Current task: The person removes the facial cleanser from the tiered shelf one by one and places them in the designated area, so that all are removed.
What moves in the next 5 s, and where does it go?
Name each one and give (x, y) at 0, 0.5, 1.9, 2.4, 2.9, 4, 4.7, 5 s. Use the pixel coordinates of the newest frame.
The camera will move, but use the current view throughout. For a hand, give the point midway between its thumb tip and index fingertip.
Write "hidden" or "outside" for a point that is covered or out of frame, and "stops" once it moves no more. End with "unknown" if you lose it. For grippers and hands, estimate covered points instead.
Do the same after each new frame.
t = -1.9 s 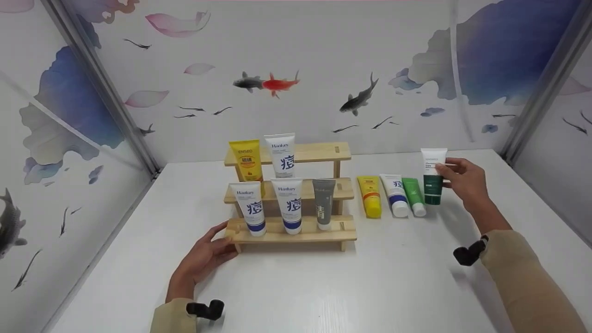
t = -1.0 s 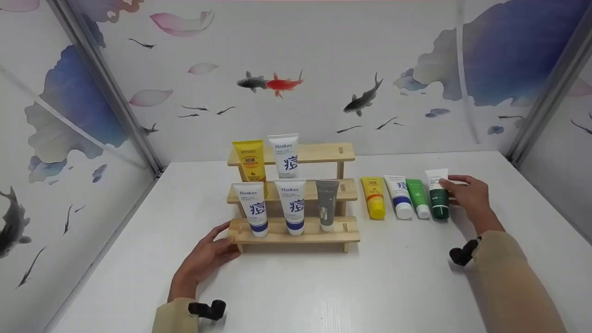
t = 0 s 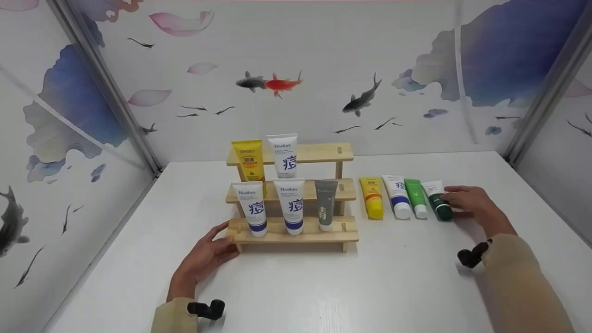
white and blue cleanser tube: (284, 160) (284, 160) (284, 160) (284, 160) (284, 160) (285, 160) (300, 158) (318, 155)
right hand: (447, 193) (444, 192) (367, 149) (334, 147) (313, 146) (292, 151) (308, 145) (326, 139)

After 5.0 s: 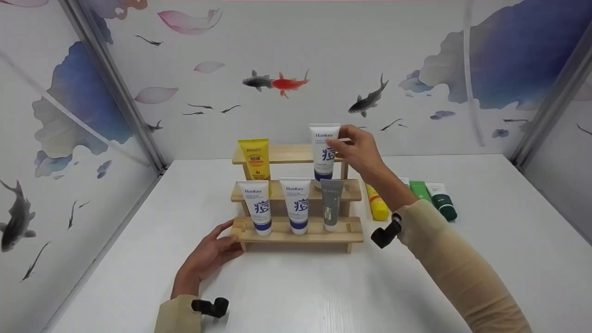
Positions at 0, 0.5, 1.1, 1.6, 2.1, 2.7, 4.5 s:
white and blue cleanser tube: (324, 154) (355, 151) (389, 153) (423, 161) (458, 173) (477, 190) (466, 203)
right hand: (333, 139) (366, 133) (400, 134) (434, 142) (469, 150) (485, 168) (474, 194)

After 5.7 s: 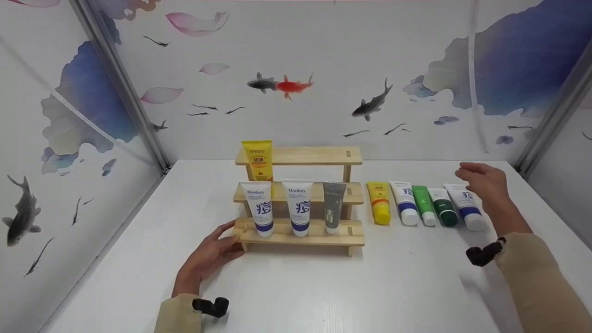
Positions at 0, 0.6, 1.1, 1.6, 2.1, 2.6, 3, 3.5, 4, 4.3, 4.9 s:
yellow cleanser tube: (259, 165) (259, 165) (259, 165) (259, 165) (259, 165) (259, 165) (259, 165) (259, 164) (260, 165) (265, 161) (289, 150)
right hand: (461, 168) (417, 149) (383, 146) (350, 146) (316, 143) (289, 147) (276, 149) (271, 152) (267, 156) (272, 151) (296, 136)

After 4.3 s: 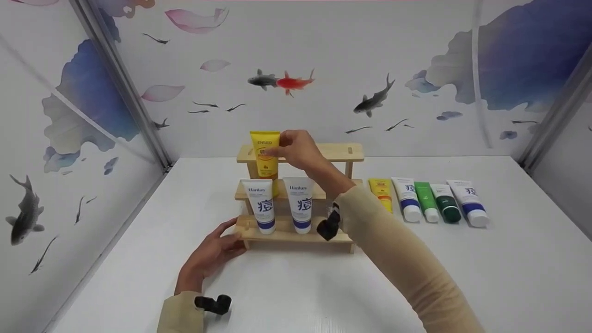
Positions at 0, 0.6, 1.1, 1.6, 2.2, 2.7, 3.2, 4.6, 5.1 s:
yellow cleanser tube: (266, 158) (291, 147) (322, 138) (354, 141) (386, 152) (400, 179) (398, 210) (392, 245) (392, 246)
right hand: (273, 148) (297, 133) (329, 124) (361, 124) (394, 134) (408, 157) (407, 185) (396, 223) (396, 225)

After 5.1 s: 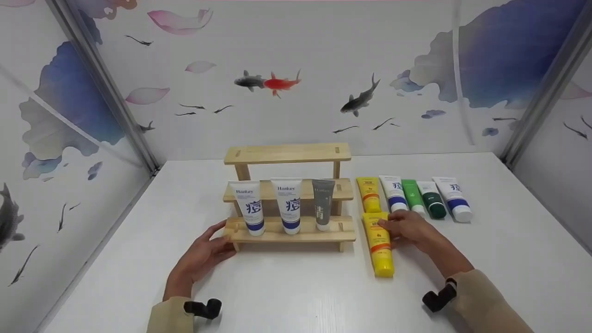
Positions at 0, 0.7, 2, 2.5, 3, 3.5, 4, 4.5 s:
gray cleanser tube: (323, 203) (323, 203) (323, 203) (323, 204) (336, 204) (372, 207) (391, 214) (404, 223)
right hand: (384, 223) (391, 208) (335, 198) (329, 199) (341, 195) (377, 195) (396, 196) (407, 202)

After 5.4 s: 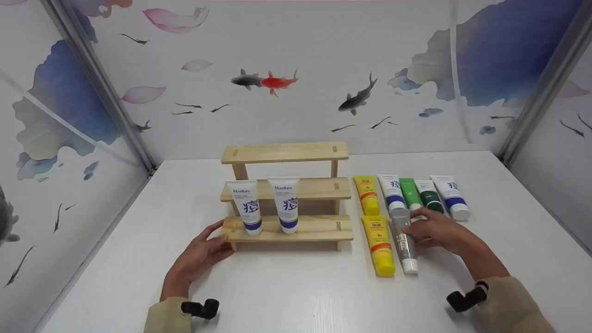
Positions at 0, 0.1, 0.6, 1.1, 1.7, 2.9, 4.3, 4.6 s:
right hand: (406, 224) (406, 225) (405, 227) (407, 227) (410, 227) (364, 201) (303, 195) (299, 196)

